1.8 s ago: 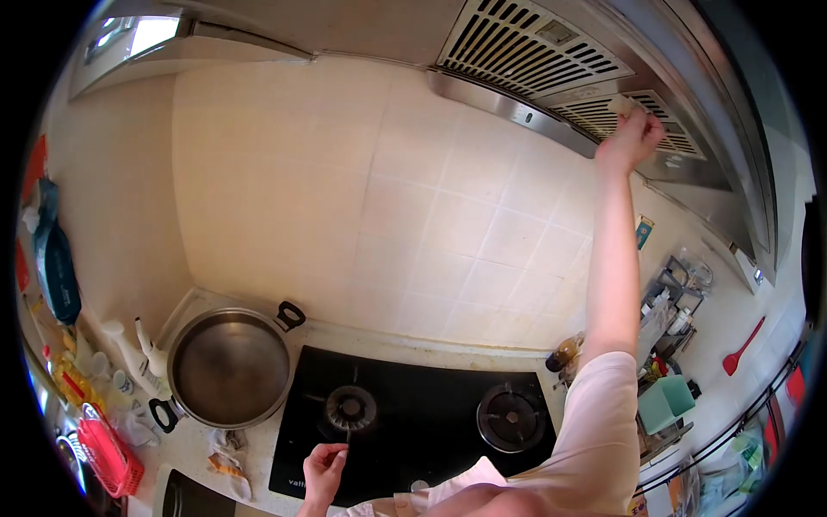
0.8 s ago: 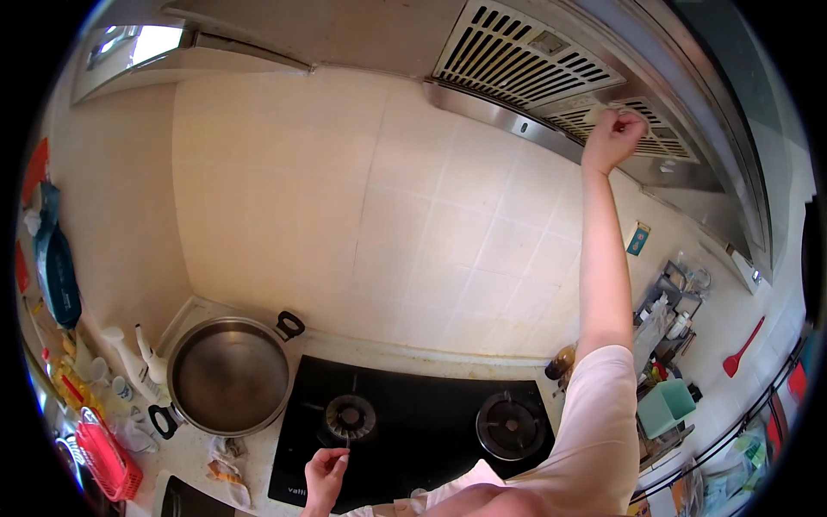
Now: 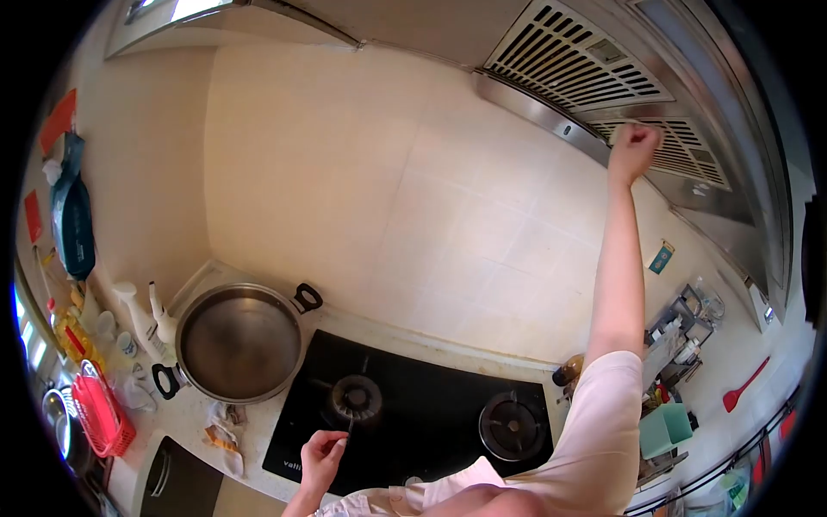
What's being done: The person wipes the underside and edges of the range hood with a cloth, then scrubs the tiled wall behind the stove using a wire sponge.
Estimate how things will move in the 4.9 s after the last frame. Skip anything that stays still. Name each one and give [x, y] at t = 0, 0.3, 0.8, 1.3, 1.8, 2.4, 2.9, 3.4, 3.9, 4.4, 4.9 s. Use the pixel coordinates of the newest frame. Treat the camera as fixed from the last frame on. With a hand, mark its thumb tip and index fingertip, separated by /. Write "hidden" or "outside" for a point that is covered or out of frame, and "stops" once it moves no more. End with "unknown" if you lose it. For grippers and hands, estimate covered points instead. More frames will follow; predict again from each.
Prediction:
crumpled beige cleaning cloth: [625, 129] [565, 183] [485, 340] [629, 233] [677, 140] [683, 133] [669, 128] [656, 125] [662, 123] [615, 145] [506, 405]
left hand: [344, 441]/[344, 437] [366, 417]/[368, 413] [471, 352]/[469, 339] [478, 411]/[491, 393] [454, 417]/[464, 402] [446, 436]/[455, 422] [434, 434]/[442, 420] [428, 432]/[435, 419] [420, 430]/[426, 418] [441, 421]/[448, 406] [507, 412]/[510, 385]
right hand: [626, 124]/[632, 131] [577, 192]/[575, 166] [501, 346]/[497, 323] [629, 247]/[630, 237] [675, 135]/[678, 140] [682, 133]/[681, 138] [675, 135]/[677, 131] [662, 126]/[663, 126] [663, 124]/[665, 124] [614, 153]/[613, 147] [509, 411]/[515, 405]

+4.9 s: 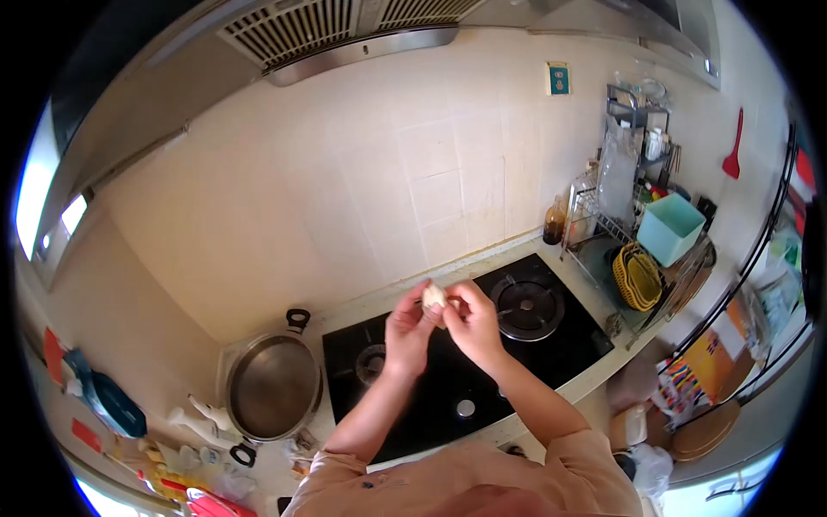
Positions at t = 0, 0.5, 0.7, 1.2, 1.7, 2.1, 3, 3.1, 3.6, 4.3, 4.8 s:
crumpled beige cleaning cloth: [434, 299] [456, 109] outside outside outside outside outside outside [505, 1] [497, 5] [487, 8]
left hand: [438, 305]/[430, 280] [446, 125]/[461, 108] [447, 8]/outside outside outside outside outside [424, 2]/outside [501, 7]/[505, 2] [489, 14]/[490, 11] [481, 14]/[479, 15]
right hand: [440, 302]/[442, 294] [572, 320]/[567, 311] [603, 323]/[599, 319] [606, 349]/[604, 346] [601, 366]/[602, 361] [605, 364]/[602, 360] [611, 354]/[608, 353] stops

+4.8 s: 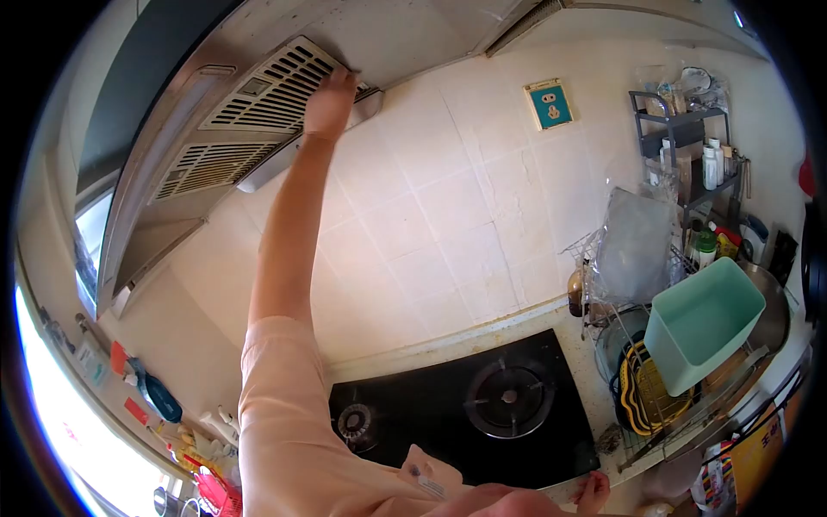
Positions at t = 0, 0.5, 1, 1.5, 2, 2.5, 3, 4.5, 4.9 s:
crumpled beige cleaning cloth: [351, 74] [430, 3] outside [410, 5] [441, 1] [483, 27] [497, 40] outside [535, 116]
left hand: [347, 86]/[347, 88] [391, 10]/[387, 9] outside [374, 1]/outside outside [470, 27]/[465, 27] [493, 40]/[482, 36] outside [519, 93]/[516, 95]
right hand: [592, 477]/[591, 473] [593, 477]/[591, 473] [593, 476]/[591, 473] [594, 477]/[591, 474] [594, 477]/[591, 474] [581, 484]/[578, 481] [576, 484]/[574, 482] [577, 485]/[574, 482] [566, 492]/[561, 489]

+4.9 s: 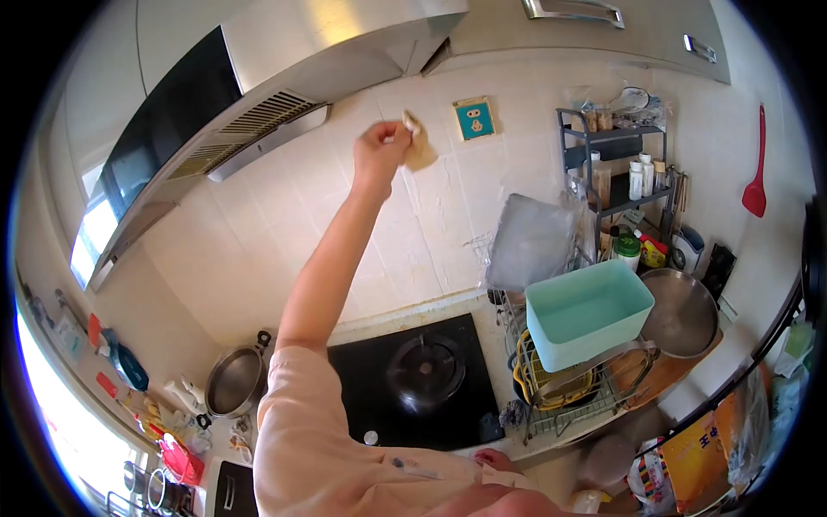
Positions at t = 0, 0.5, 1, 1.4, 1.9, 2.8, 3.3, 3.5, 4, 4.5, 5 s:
crumpled beige cleaning cloth: [417, 145] [418, 339] [367, 229] [386, 64] [337, 44] [374, 43] [399, 28] [368, 29] [285, 77] [273, 85] [247, 94]
left hand: [405, 129]/[406, 129] [413, 329]/[418, 321] [342, 360]/[339, 349] [343, 378]/[343, 373] [352, 375]/[352, 372] [350, 377]/[351, 374] [352, 372]/[352, 369] [351, 375]/[351, 372] [344, 376]/[344, 374] [339, 378]/[340, 376] [340, 371]/[341, 369]
right hand: [476, 458]/[472, 455] [429, 345]/[428, 327] [372, 229]/[372, 226] [388, 64]/[395, 62] [341, 44]/[349, 39] [379, 44]/[388, 37] [403, 39]/[417, 26] [371, 37]/[380, 25] [283, 73]/[289, 67] [262, 79]/[269, 73] [247, 92]/[252, 85]

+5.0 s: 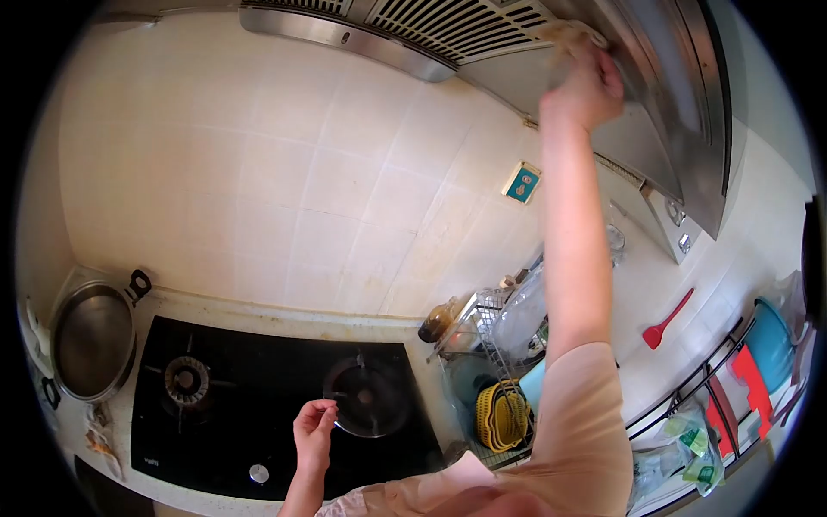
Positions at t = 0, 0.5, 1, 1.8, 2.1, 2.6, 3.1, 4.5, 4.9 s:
crumpled beige cleaning cloth: [571, 37] [554, 29] [557, 37] [430, 81] [447, 132] hidden hidden [499, 46] [536, 48]
left hand: [333, 408]/[334, 404] [335, 407]/[335, 404] [317, 414]/[318, 410] [352, 247]/[340, 191] [457, 137]/[453, 112] outside outside [488, 44]/[500, 47] [520, 40]/[546, 51]
right hand: [583, 43]/[592, 48] [571, 29]/[581, 32] [575, 36]/[580, 35] [460, 71]/[454, 59] [473, 142]/[470, 117] [567, 397]/[569, 370] [533, 425]/[533, 413] [495, 422]/[491, 415] [490, 419]/[486, 412]

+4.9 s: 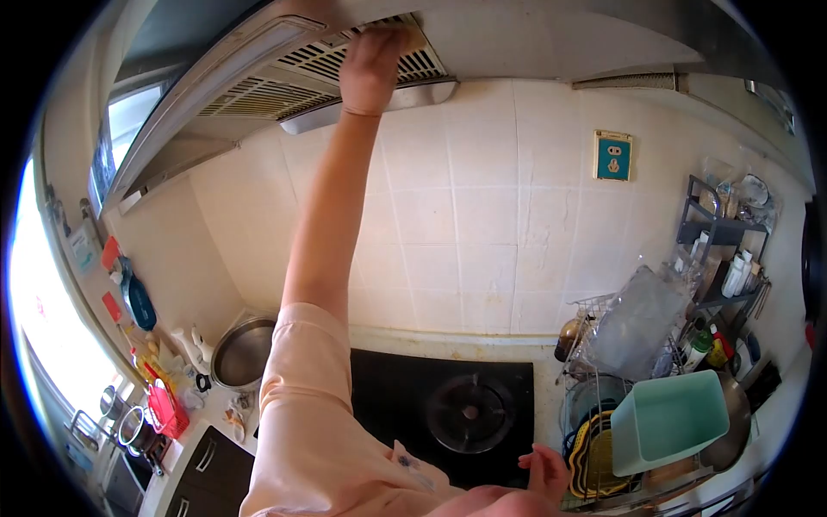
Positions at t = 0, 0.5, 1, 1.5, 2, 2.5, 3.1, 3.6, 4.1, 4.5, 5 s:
crumpled beige cleaning cloth: [404, 37] [387, 56] [412, 77] [358, 41] [387, 58] [388, 50] [428, 75] [378, 88] [461, 81] [506, 43] [525, 54]
left hand: [390, 45]/[408, 33] [379, 66]/[390, 53] [390, 74]/[391, 72] [332, 41]/[336, 39] [394, 61]/[388, 56] [382, 39]/[379, 45] [424, 82]/[425, 75] [382, 85]/[380, 86] [457, 74]/[449, 69] [495, 33]/[488, 32] [527, 72]/[530, 69]
right hand: [536, 454]/[536, 446] [540, 451]/[538, 444] [542, 458]/[541, 447] [536, 457]/[532, 449] [542, 449]/[540, 440] [539, 451]/[536, 445] [540, 447]/[541, 437] [546, 454]/[547, 447] [542, 451]/[541, 445] [555, 464]/[553, 458] [558, 460]/[557, 455]

